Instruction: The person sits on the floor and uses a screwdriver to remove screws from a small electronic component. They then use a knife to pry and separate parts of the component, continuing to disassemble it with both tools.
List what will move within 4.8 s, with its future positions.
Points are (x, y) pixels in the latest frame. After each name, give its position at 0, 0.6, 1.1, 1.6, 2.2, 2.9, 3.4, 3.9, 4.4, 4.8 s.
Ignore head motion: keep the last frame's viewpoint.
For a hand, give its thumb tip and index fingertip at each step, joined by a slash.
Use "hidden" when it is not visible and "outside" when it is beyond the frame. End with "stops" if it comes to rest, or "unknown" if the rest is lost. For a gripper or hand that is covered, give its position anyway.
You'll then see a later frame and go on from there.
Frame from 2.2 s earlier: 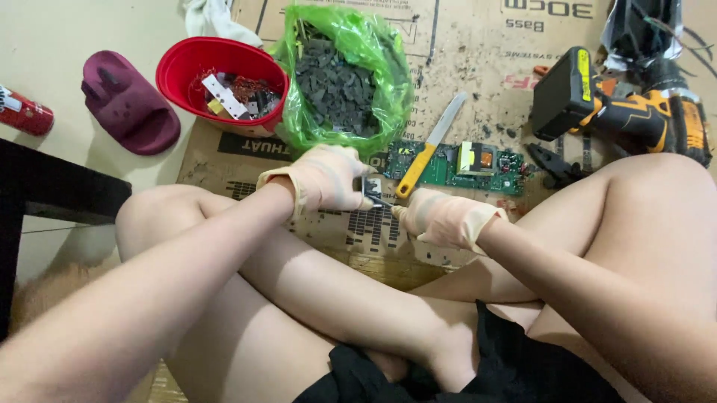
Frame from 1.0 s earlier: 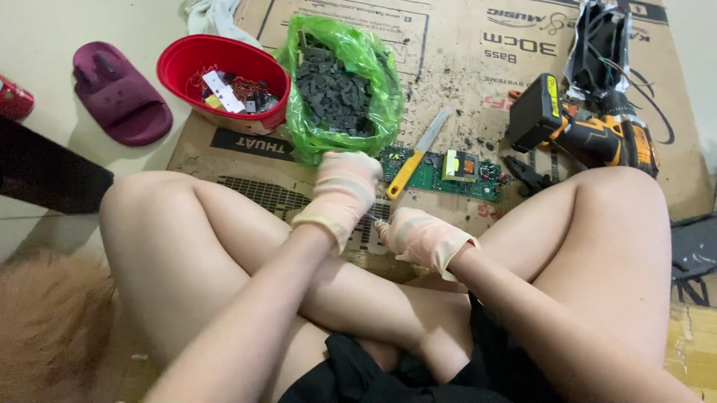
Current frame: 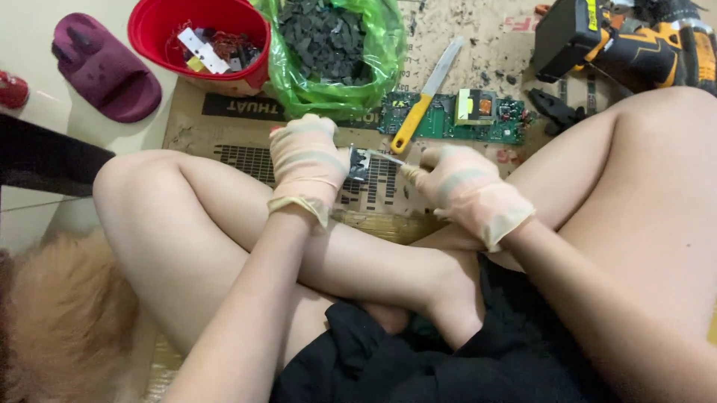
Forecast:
screwdriver with thin metal shaft: (406, 166) (421, 165) (413, 170) (408, 167) (407, 170) (398, 173) (390, 171) (394, 148) (387, 168) (385, 174)
left hand: (350, 144)/(341, 135) (359, 183)/(356, 163) (356, 186)/(350, 156) (350, 195)/(355, 162) (355, 202)/(352, 178) (352, 200)/(350, 176) (358, 203)/(356, 176) (353, 199)/(350, 172) (358, 197)/(353, 171) (357, 191)/(353, 164)
right hand: (406, 174)/(415, 175) (422, 172)/(433, 172) (412, 179)/(427, 173) (417, 172)/(426, 172) (413, 178)/(425, 171) (397, 181)/(410, 186) (383, 165)/(398, 188) (415, 147)/(423, 145) (408, 188)/(394, 197) (384, 172)/(388, 197)

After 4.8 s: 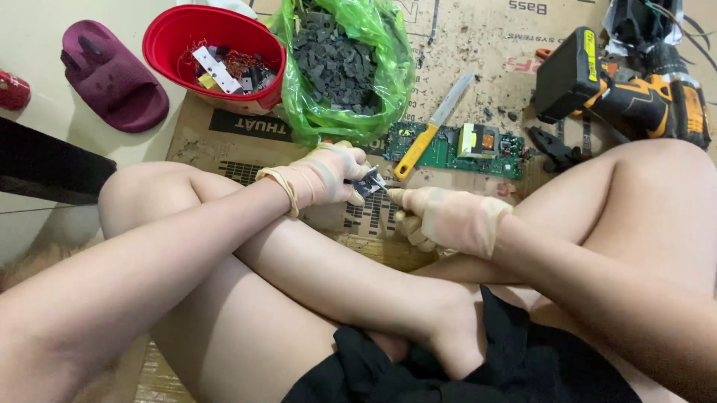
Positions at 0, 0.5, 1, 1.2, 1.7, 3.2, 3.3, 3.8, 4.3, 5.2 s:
small metal and black electronic component: (369, 184) (371, 188) (377, 187) (378, 187) (376, 185) (377, 181) (376, 180) (376, 169) (380, 172) (382, 173)
screwdriver with thin metal shaft: (393, 194) (420, 202) (422, 208) (421, 208) (420, 207) (404, 209) (392, 206) (388, 194) (399, 188) (407, 197)
left hand: (361, 208)/(359, 182) (365, 207)/(367, 184) (369, 207)/(367, 186) (371, 208)/(370, 185) (370, 208)/(366, 184) (372, 199)/(366, 181) (376, 202)/(367, 180) (379, 191)/(367, 171) (370, 190)/(366, 178) (398, 193)/(374, 182)
right hand: (392, 191)/(395, 216) (418, 208)/(429, 207) (421, 212)/(431, 213) (418, 209)/(428, 210) (417, 212)/(425, 212) (399, 211)/(412, 219) (391, 214)/(400, 218) (391, 199)/(387, 218) (395, 190)/(401, 205) (406, 199)/(415, 204)

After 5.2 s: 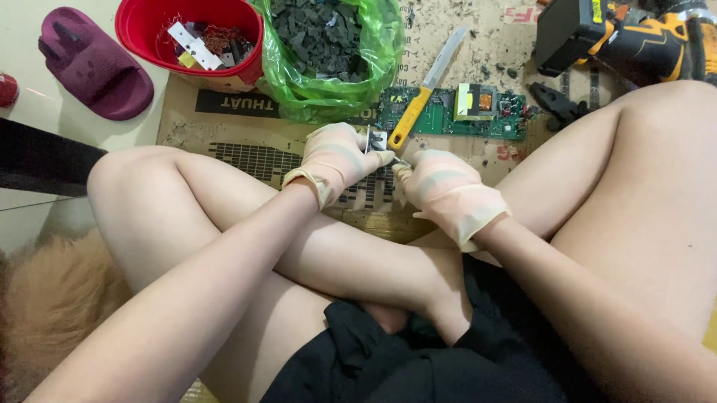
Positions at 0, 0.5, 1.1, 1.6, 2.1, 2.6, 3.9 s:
small metal and black electronic component: (375, 140) (376, 149) (368, 159) (367, 159) (368, 163) (364, 165) (365, 156)
left hand: (393, 160)/(368, 150) (379, 165)/(362, 160) (370, 176)/(357, 157) (364, 177)/(360, 157) (365, 180)/(361, 159) (364, 186)/(357, 163) (369, 180)/(360, 154)
right hand: (401, 166)/(413, 170) (403, 175)/(414, 179) (405, 177)/(418, 175) (413, 173)/(423, 175) (415, 182)/(424, 183) (407, 189)/(418, 191) (401, 153)/(399, 176)

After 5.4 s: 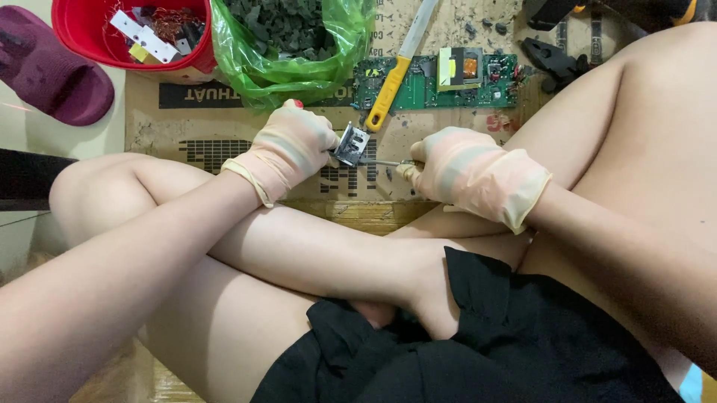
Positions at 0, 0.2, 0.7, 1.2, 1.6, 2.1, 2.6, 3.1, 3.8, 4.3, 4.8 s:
small metal and black electronic component: (351, 146) (351, 144) (359, 147) (366, 151) (360, 149) (358, 151) (360, 150) (363, 147) stops
screwdriver with thin metal shaft: (408, 163) (409, 162) (394, 161) (396, 173) (393, 163) (386, 161) (387, 172) (372, 180) (418, 166) (422, 148) (419, 157)
left hand: (325, 153)/(324, 148) (328, 156)/(323, 145) (341, 152)/(330, 149) (358, 152)/(340, 154) (357, 151)/(338, 150) (351, 151)/(333, 153) (355, 149)/(337, 152) (357, 142)/(341, 143) (362, 144)/(341, 146) (351, 154)/(335, 153) (353, 148)/(340, 144)
right hand: (412, 171)/(412, 159) (409, 168)/(412, 157) (398, 168)/(426, 174) (401, 200)/(422, 202) (408, 169)/(422, 171) (401, 174)/(415, 167) (398, 189)/(411, 197) (371, 191)/(387, 206) (418, 175)/(426, 163) (420, 153)/(432, 150) (417, 165)/(429, 156)

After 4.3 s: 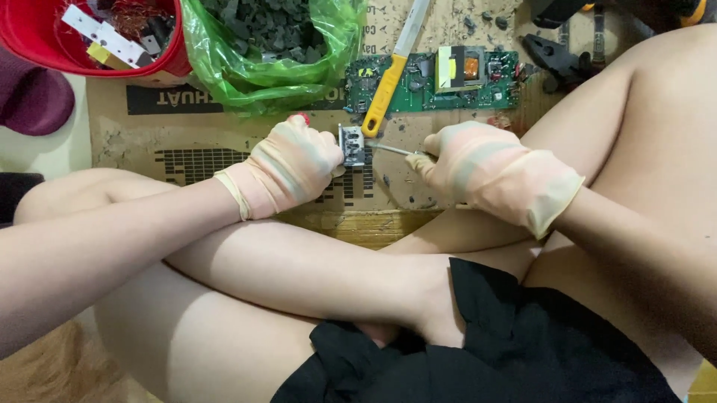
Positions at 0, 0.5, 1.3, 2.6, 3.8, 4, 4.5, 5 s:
small metal and black electronic component: (352, 147) (352, 147) (354, 146) (357, 148) (347, 118) (279, 16) outside outside
screwdriver with thin metal shaft: (414, 154) (411, 163) (412, 169) (410, 169) (394, 140) (396, 66) outside hidden
knife with yellow handle: (400, 59) (400, 59) (400, 59) (400, 59) (400, 59) outside (335, 39) (335, 39)
left hand: (339, 158)/(322, 157) (341, 150)/(327, 147) (342, 157)/(331, 147) (334, 148)/(332, 152) (335, 134)/(321, 126) (270, 34)/(246, 26) outside outside
right hand: (413, 162)/(424, 155) (410, 173)/(421, 161) (424, 184)/(431, 175) (415, 177)/(430, 181) (394, 142)/(410, 152) (394, 74)/(426, 90) outside/(328, 23) outside/(381, 13)

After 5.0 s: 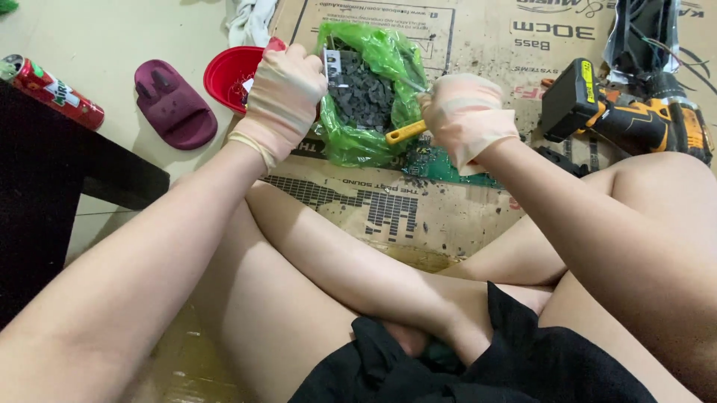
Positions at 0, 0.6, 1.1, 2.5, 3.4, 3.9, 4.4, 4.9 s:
small metal and black electronic component: (332, 67) (358, 82) (341, 84) (342, 104) (360, 102) (377, 117) (393, 122) (366, 123)
screwdriver with thin metal shaft: hidden hidden hidden (442, 115) (450, 118) (454, 120) (468, 107) (461, 120)
knife with yellow handle: (426, 125) (426, 125) (426, 125) (426, 125) (449, 108) (418, 119) (430, 109) (435, 129)
left hand: (309, 66)/(308, 67) (342, 87)/(333, 94) (328, 83)/(326, 102) (329, 117)/(325, 118) (340, 122)/(343, 110) (380, 128)/(356, 82) (376, 121)/(386, 125) (343, 123)/(347, 137)
right hand: (423, 97)/(446, 124) (361, 97)/(371, 105) (369, 85)/(369, 88) (391, 154)/(388, 148) (435, 122)/(429, 117) (393, 117)/(396, 122) (416, 107)/(418, 114) (441, 134)/(432, 141)

